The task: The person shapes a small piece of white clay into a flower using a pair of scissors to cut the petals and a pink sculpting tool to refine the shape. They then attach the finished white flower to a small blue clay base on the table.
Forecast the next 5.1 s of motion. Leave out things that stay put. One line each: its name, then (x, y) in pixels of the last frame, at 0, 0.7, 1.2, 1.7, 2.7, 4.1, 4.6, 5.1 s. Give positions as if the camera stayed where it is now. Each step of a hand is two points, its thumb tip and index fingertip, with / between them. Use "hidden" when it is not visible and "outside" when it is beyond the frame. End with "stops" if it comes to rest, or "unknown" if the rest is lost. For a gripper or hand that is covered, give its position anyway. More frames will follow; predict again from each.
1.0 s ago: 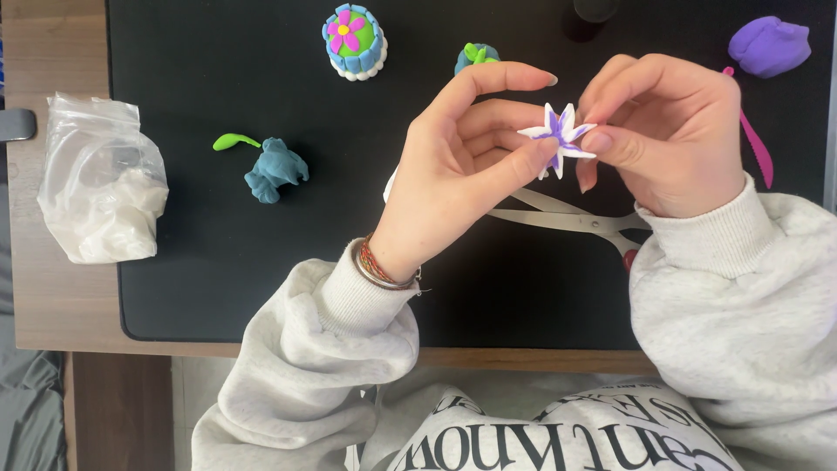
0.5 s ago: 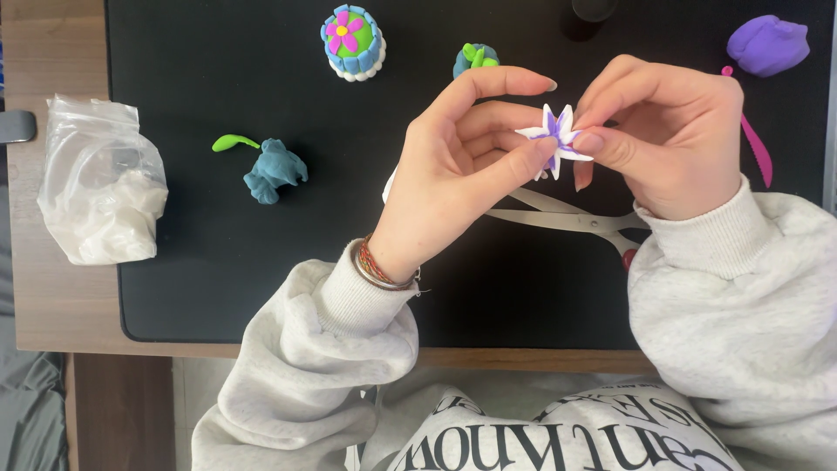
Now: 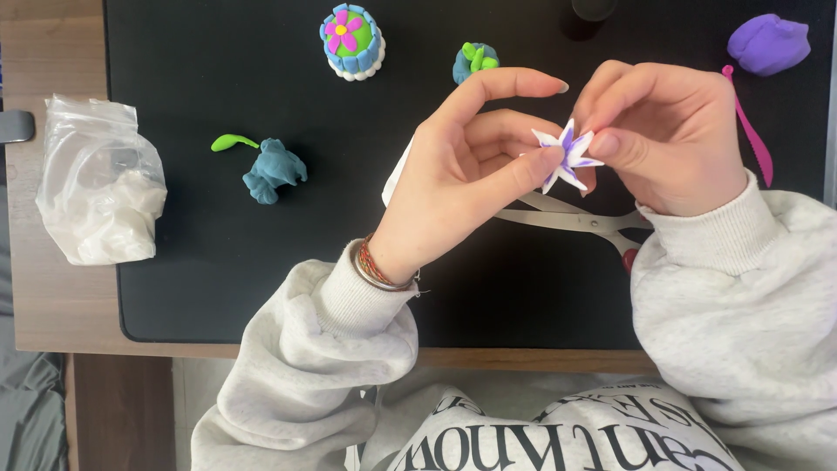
white and purple clay flower: (566, 157) (563, 156) (566, 138) (565, 120) (560, 120) (495, 16) (504, 8) (518, 10)
left hand: (562, 157)/(557, 94) (560, 154)/(559, 100) (552, 146)/(561, 111) (531, 117)/(554, 99) (546, 129)/(547, 116) (406, 10)/outside unknown
right hand: (587, 143)/(587, 133) (577, 148)/(579, 141) (588, 135)/(593, 122) (636, 74)/(589, 86) (559, 115)/(559, 96) (501, 38)/(501, 12) (517, 36)/(514, 9) (528, 45)/(530, 6)

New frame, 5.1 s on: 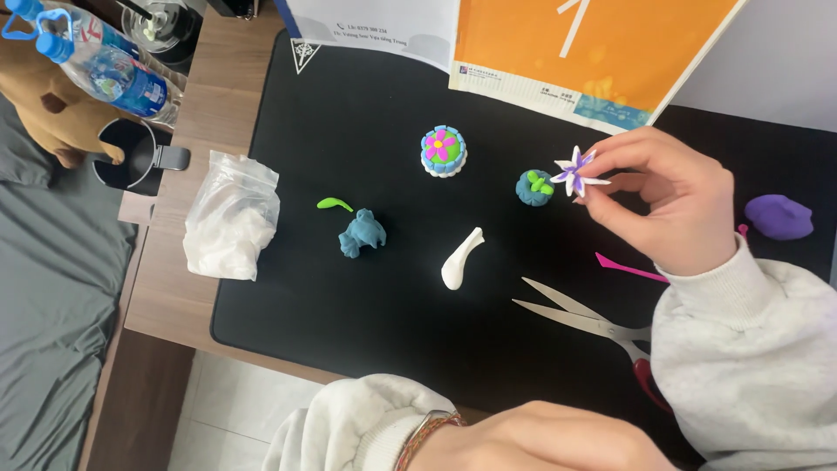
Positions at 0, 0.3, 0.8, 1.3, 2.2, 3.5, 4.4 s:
white and purple clay flower: (575, 171) (581, 179) (571, 223) (560, 230) (548, 202) (547, 228) (548, 213)
left hand: outside (592, 394)/(635, 386) (551, 234)/(554, 211) (540, 242)/(553, 225) (530, 210)/(538, 183) (540, 251)/(544, 219) (534, 238)/(531, 219)
right hand: (578, 194)/(585, 174) (579, 200)/(592, 182) (586, 236)/(592, 227) (573, 249)/(566, 235) (560, 224)/(561, 194) (557, 233)/(556, 228) (566, 232)/(573, 187)

